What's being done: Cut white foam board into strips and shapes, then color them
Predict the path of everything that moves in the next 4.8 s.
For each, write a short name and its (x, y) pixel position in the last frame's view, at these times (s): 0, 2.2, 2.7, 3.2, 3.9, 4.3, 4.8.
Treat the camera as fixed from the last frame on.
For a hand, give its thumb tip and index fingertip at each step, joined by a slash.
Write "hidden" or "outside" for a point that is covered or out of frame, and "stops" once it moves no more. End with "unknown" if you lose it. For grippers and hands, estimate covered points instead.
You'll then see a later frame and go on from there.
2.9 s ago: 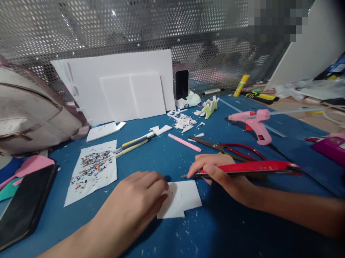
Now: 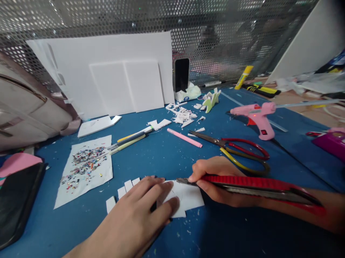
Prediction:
red utility knife: (252, 188) (238, 189) (243, 194) (242, 193) (238, 197) (240, 188) (244, 197)
small white foam board: (182, 196) (193, 205) (194, 207) (190, 205) (184, 194) (187, 189) (186, 184)
left hand: (165, 213)/(177, 201) (194, 203)/(196, 209) (194, 202)/(197, 214) (194, 203)/(201, 209) (190, 195)/(182, 192) (184, 188)/(178, 187) (186, 188)/(181, 189)
right hand: (198, 184)/(198, 188) (197, 209)/(195, 175) (205, 211)/(205, 180) (203, 209)/(205, 178) (191, 196)/(202, 171) (195, 191)/(198, 167) (192, 193)/(192, 175)

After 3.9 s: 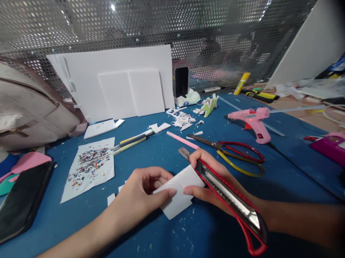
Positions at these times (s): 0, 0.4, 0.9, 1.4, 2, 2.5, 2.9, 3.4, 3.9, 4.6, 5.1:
red utility knife: (226, 193) (229, 186) (232, 193) (235, 196) (236, 157) (236, 177) (223, 171) (230, 178) (240, 208) (244, 243) outside
small white foam board: (178, 191) (181, 186) (180, 182) (181, 182) (176, 192) (178, 202) (179, 199) (178, 199) (177, 199) (177, 200) (180, 199)
left hand: (183, 191)/(177, 190) (177, 183)/(173, 184) (180, 184)/(175, 186) (180, 186)/(176, 187) (172, 187)/(172, 177) (167, 201)/(168, 200) (171, 233)/(172, 209) (164, 226)/(171, 207) (173, 227)/(172, 207) (171, 229)/(173, 207) (181, 229)/(180, 207)
right hand: (184, 192)/(195, 170) (188, 188)/(193, 166) (186, 190)/(186, 174) (188, 196)/(189, 175) (204, 143)/(197, 145) (195, 174)/(192, 174) (190, 177)/(187, 179) (198, 186)/(190, 186) (193, 197)/(191, 197) (198, 205)/(201, 212) (200, 214)/(211, 231)

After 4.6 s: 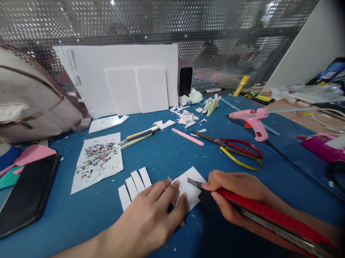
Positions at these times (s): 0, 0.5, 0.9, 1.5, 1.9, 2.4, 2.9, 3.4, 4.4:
red utility knife: (261, 214) (269, 242) (264, 247) (241, 156) (232, 182) stops
small white foam board: (188, 189) (191, 191) (191, 192) (194, 190) (162, 171) (144, 182) (148, 198) (148, 198) (166, 153)
left hand: (185, 214)/(184, 196) (193, 215)/(191, 196) (192, 215)/(191, 197) (165, 202)/(186, 184) (150, 191)/(146, 159) (148, 182)/(144, 182) (148, 187)/(147, 187) (147, 188)/(149, 181) (131, 169)/(133, 167)
right hand: (210, 192)/(215, 197) (213, 199)/(224, 213) (216, 204)/(223, 217) (220, 162)/(234, 171) (182, 190)/(175, 167) (156, 181)/(147, 171) (155, 195)/(147, 181) (154, 199)/(145, 180) (170, 156)/(164, 148)

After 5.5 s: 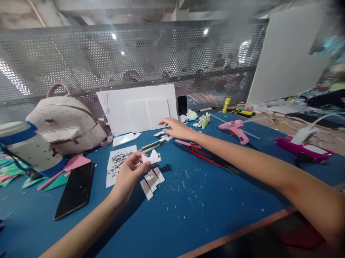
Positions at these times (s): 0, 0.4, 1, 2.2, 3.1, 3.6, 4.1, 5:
red utility knife: (208, 158) (208, 158) (208, 158) (208, 158) (208, 158) (208, 158) (208, 158) (215, 161)
curved white foam cutout: (152, 158) (152, 159) (157, 165) (158, 166) (158, 167) (159, 167) (156, 163) (185, 182)
left hand: (149, 160)/(147, 157) (153, 162)/(151, 160) (159, 169)/(155, 165) (160, 169)/(155, 166) (159, 168)/(156, 166) (158, 167)/(155, 163) (153, 163)/(152, 163) (180, 176)/(181, 175)
right hand: (158, 130)/(155, 128) (161, 163)/(160, 161) (165, 160)/(170, 163) (161, 158)/(169, 165) (174, 136)/(174, 139) (162, 164)/(172, 168) (169, 145)/(170, 147) (202, 153)/(200, 159)

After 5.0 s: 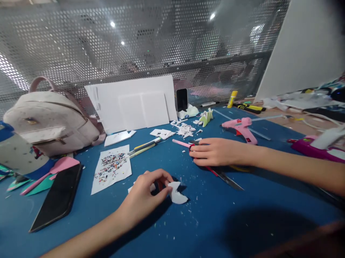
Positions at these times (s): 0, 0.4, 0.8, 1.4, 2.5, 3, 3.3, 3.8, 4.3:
red utility knife: (215, 171) (211, 154) (197, 155) (181, 182) (181, 186) (180, 186) (181, 185) (183, 180) (178, 178)
curved white foam cutout: (177, 194) (174, 191) (165, 187) (161, 204) (162, 206) (163, 207) (163, 207) (160, 198) (162, 195)
left hand: (172, 186)/(173, 186) (169, 184)/(167, 188) (161, 176)/(160, 178) (157, 187)/(160, 189) (160, 190)/(161, 193) (161, 190)/(162, 195) (160, 190)/(161, 196) (158, 183)/(160, 185) (160, 191)/(159, 180)
right hand: (200, 158)/(197, 164) (214, 150)/(206, 155) (207, 169)/(200, 167) (195, 180)/(190, 182) (194, 183)/(189, 184) (193, 183)/(188, 184) (192, 182)/(188, 183) (196, 180)/(193, 183) (187, 182)/(193, 190)

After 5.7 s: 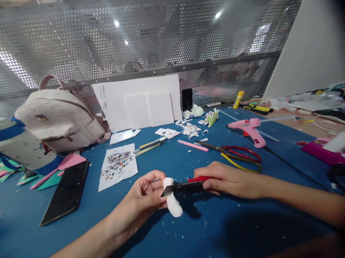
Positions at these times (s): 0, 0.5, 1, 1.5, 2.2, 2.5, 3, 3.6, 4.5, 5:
red utility knife: (199, 183) (202, 146) (212, 132) (211, 125) (199, 160) (195, 170) (194, 176) (196, 165) (197, 181) (196, 183)
curved white foam cutout: (172, 199) (167, 178) (169, 171) (180, 138) (163, 171) (167, 181) (168, 187) (170, 187) (167, 188) (168, 191)
left hand: (170, 195)/(165, 185) (163, 177)/(160, 173) (163, 171)/(170, 167) (185, 140)/(183, 138) (160, 171)/(162, 166) (166, 177)/(165, 170) (168, 180)/(167, 179) (168, 183)/(166, 179) (171, 187)/(168, 186) (173, 191)/(165, 183)
right hand: (200, 187)/(209, 193) (200, 146)/(197, 151) (208, 133)/(206, 134) (205, 129)/(207, 133) (197, 163)/(189, 162) (201, 179)/(189, 169) (200, 186)/(189, 175) (199, 174)/(190, 167) (201, 193)/(191, 179) (202, 195)/(190, 179)

